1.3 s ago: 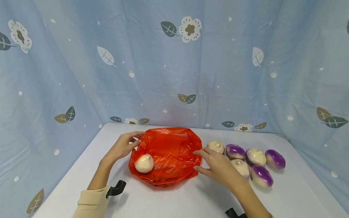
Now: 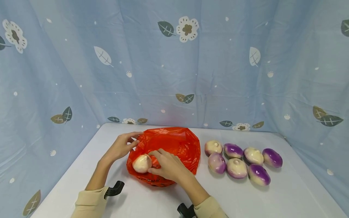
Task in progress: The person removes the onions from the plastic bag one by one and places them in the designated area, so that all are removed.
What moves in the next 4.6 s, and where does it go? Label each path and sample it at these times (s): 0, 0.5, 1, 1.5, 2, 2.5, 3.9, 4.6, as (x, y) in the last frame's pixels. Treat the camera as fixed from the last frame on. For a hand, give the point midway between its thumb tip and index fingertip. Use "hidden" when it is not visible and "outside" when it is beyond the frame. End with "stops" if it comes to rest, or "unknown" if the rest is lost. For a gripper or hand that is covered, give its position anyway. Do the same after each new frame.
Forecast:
cream-white onion: (142, 163) (142, 164) (141, 164) (141, 164) (145, 164) (154, 163) (190, 159) (221, 155)
right hand: (147, 165) (141, 166) (140, 166) (140, 166) (145, 167) (153, 167) (191, 163) (224, 160)

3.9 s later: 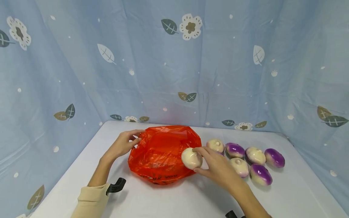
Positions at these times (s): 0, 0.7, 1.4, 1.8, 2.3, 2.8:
cream-white onion: (191, 158) (223, 155) (263, 160) (280, 166) (284, 177) hidden
right hand: (193, 162) (226, 159) (268, 167) (285, 174) (287, 182) unknown

